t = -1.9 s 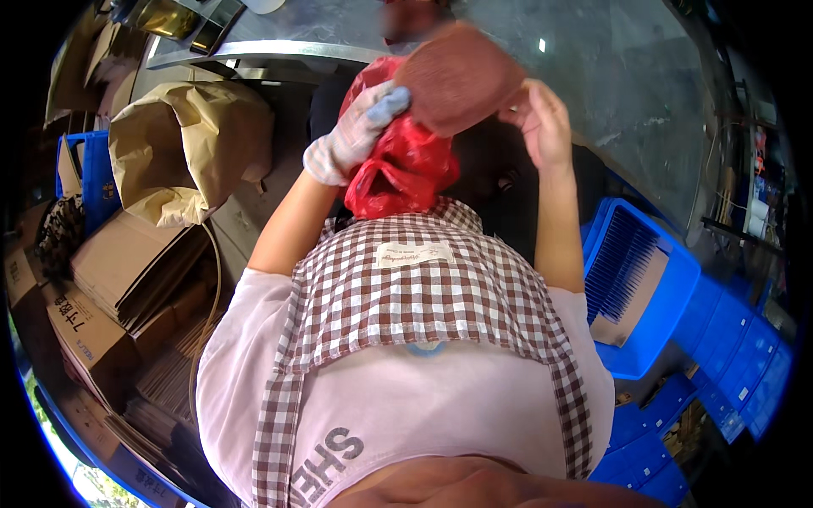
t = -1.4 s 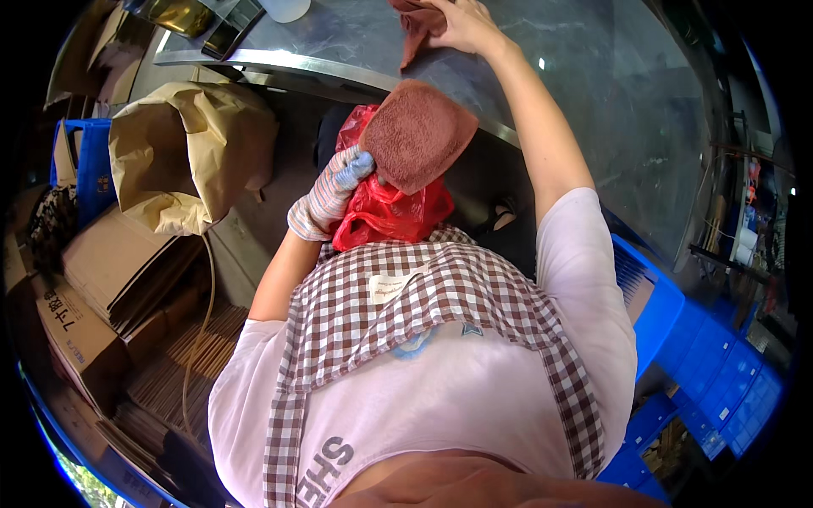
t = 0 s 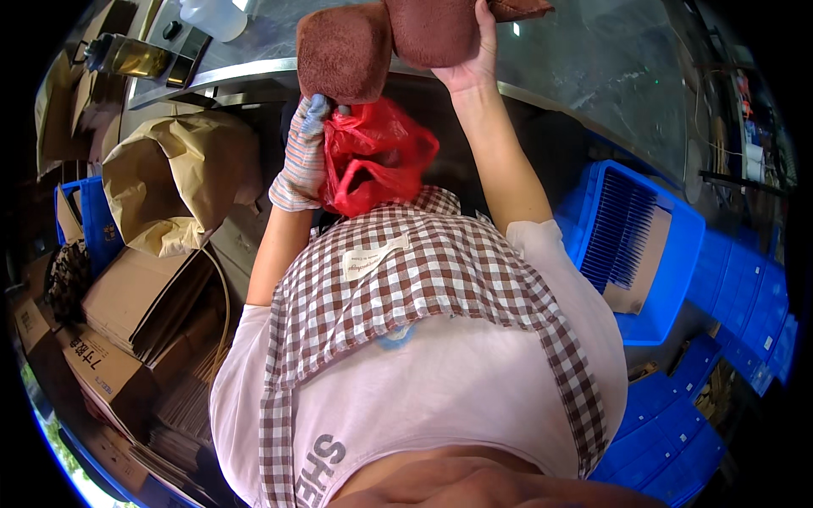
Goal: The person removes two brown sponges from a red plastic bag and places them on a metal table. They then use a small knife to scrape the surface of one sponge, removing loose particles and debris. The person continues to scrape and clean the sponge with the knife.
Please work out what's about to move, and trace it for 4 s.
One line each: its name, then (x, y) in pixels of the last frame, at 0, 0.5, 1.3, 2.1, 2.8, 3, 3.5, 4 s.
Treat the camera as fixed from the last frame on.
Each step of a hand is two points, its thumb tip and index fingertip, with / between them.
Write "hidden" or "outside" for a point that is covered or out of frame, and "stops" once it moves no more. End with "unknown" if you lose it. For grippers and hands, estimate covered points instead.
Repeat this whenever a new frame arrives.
brown sponge pad with taped handle: (343, 53) (339, 53) (346, 51) (347, 49) (314, 53) (298, 60) (306, 57) (317, 57)
brown sponge pad with loose cloth: (434, 28) (440, 31) (433, 42) (440, 16) (412, 31) (405, 29) (401, 30) (405, 35)
red plastic bag: (377, 155) (375, 154) (380, 151) (379, 149) (366, 146) (364, 144) (366, 138) (371, 140)
left hand: (322, 94)/(338, 83) (320, 95)/(336, 89) (334, 92)/(354, 79) (334, 89)/(352, 93) (309, 91)/(321, 92) (296, 94)/(307, 90) (304, 90)/(315, 85) (312, 87)/(325, 85)
right hand: (483, 2)/outside (493, 6)/outside (480, 20)/(441, 0) outside (466, 7)/outside (460, 3)/outside (458, 4)/outside (458, 16)/(425, 3)

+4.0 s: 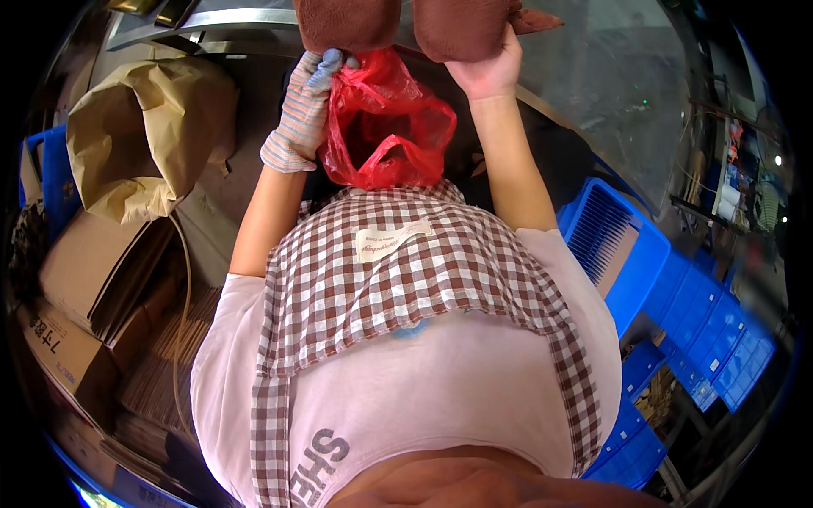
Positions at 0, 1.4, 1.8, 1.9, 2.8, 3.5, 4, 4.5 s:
brown sponge pad with taped handle: (347, 19) outside outside outside outside outside outside outside
brown sponge pad with loose cloth: (462, 25) (476, 24) outside outside (366, 86) hidden hidden hidden
red plastic bag: (387, 123) (359, 100) (352, 99) (341, 101) (368, 85) (393, 64) (399, 76) outside
left hand: (334, 52)/(347, 53) (297, 9)/(314, 4) (276, 15)/(290, 8) (261, 19)/(275, 9) (305, 11)/(320, 5) outside (302, 13)/(326, 10) (305, 21)/(328, 24)
right hand: (503, 15)/outside (517, 18)/outside outside outside (385, 97)/(372, 64) (491, 101)/(485, 62) (421, 36)/(396, 30) unknown

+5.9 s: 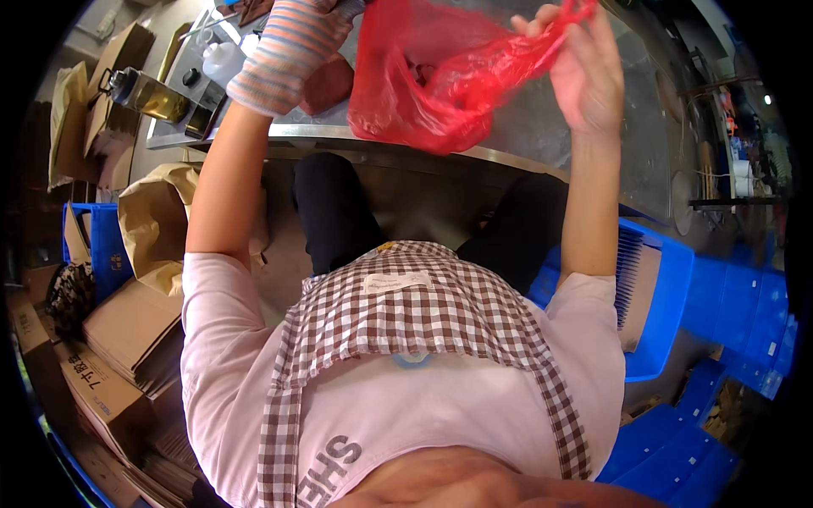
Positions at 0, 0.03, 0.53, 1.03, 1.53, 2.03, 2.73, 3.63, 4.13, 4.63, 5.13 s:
brown sponge pad with taped handle: (327, 84) (327, 84) (327, 84) (327, 84) (327, 84) (327, 84) (327, 84) (327, 84) (327, 84) (308, 73) (350, 115)
red plastic bag: (434, 79) (435, 81) (422, 109) (428, 133) (427, 124) (423, 118) (412, 105) outside hidden hidden hidden
small black knife blade: (393, 89) (393, 89) (393, 89) (393, 89) (393, 89) (393, 89) (393, 89) (393, 89) (393, 89) (399, 95) (407, 98)
left hand: outside outside (408, 27)/(421, 13) (432, 72)/(433, 61) (419, 41)/(417, 35) (420, 40)/(421, 38) (359, 21)/(357, 20) (308, 121)/(314, 117) (298, 120)/(292, 114) (327, 98)/(317, 79) (339, 122)/(334, 104)
right hand: (561, 18)/outside (536, 19)/outside (437, 15)/(414, 29) (428, 36)/(444, 21) (451, 70)/(424, 55) (436, 56)/(429, 26) (492, 56)/(479, 57) outside (353, 22)/(346, 8) (421, 101)/(422, 91) (421, 101)/(425, 94)

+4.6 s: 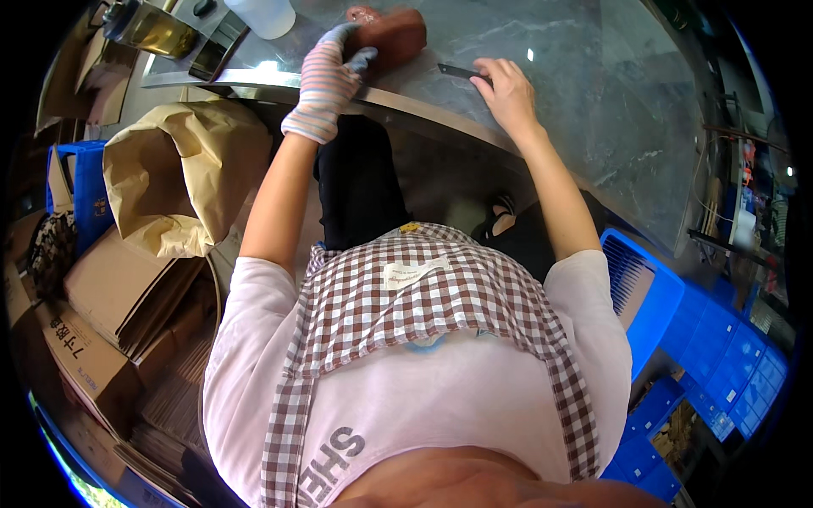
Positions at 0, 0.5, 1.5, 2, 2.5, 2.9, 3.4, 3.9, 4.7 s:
brown sponge pad with taped handle: (391, 37) (435, 101) (425, 129) (418, 135) (406, 131) (417, 158) (459, 227) (456, 218) (442, 250)
small black knife blade: (462, 72) (466, 74) (520, 67) (541, 127) (528, 141) (502, 187) (539, 175) (514, 163) (472, 227)
left hand: (372, 53)/(363, 29) (385, 85)/(383, 64) (377, 42)/(386, 52) (386, 59)/(403, 67) (405, 94)/(420, 64) (433, 100)/(460, 99) (444, 114)/(450, 112) (433, 112)/(445, 117) (430, 176)/(451, 170)
right hand: (474, 78)/(478, 68) (472, 76)/(477, 70) (521, 70)/(518, 56) (540, 105)/(515, 93) (527, 107)/(504, 97) (506, 147)/(488, 141) (535, 145)/(518, 131) (513, 133)/(496, 110) (483, 194)/(474, 191)

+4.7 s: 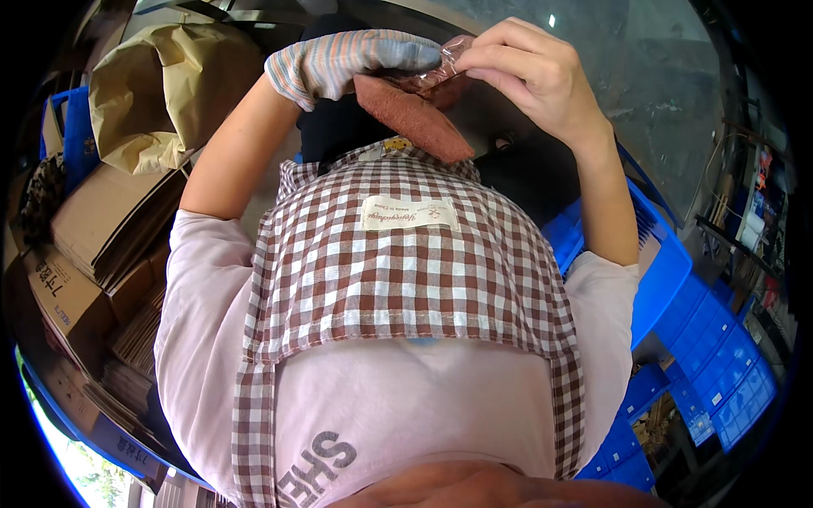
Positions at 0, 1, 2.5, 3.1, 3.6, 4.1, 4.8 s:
brown sponge pad with taped handle: (417, 108) (412, 102) (393, 104) (383, 103) (398, 95) (394, 96) (382, 85)
small black knife blade: (455, 72) (538, 43) (571, 32) (553, 17) (516, 33) (473, 55) (548, 8)
left hand: (417, 57)/(444, 61) (405, 71)/(438, 56) (405, 47)/(439, 46) (396, 43)/(428, 45) (391, 57)/(430, 45) (387, 65)/(420, 51) (374, 36)/(407, 32)
right hand: (476, 69)/(465, 59) (560, 50)/(559, 38) (586, 37)/(579, 29) (571, 30)/(568, 22) (475, 61)/(464, 48) (520, 50)/(511, 37) (564, 17)/(561, 9)

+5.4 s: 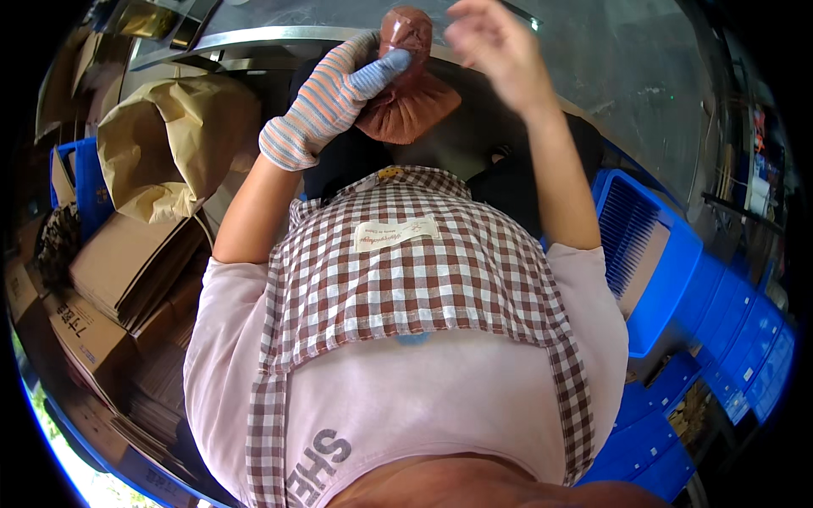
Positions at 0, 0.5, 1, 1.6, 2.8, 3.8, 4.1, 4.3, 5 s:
brown sponge pad with taped handle: (409, 91) (410, 93) (404, 86) (403, 97) (374, 125) (429, 11) (414, 17) (414, 24) (412, 33)
left hand: (404, 61)/(403, 49) (424, 60)/(397, 35) (388, 42)/(393, 39) (404, 66)/(394, 41) (385, 71)/(410, 61) (437, 27)/(418, 20) (424, 48)/(415, 32) (421, 55)/(414, 51) (415, 62)/(407, 52)
right hand: (456, 26)/(457, 10) (427, 47)/(436, 17) (431, 42)/(435, 13) (429, 28)/(431, 22) (448, 68)/(430, 52) (444, 20)/(440, 21) (436, 36)/(435, 34) (440, 43)/(436, 42) (430, 59)/(421, 56)

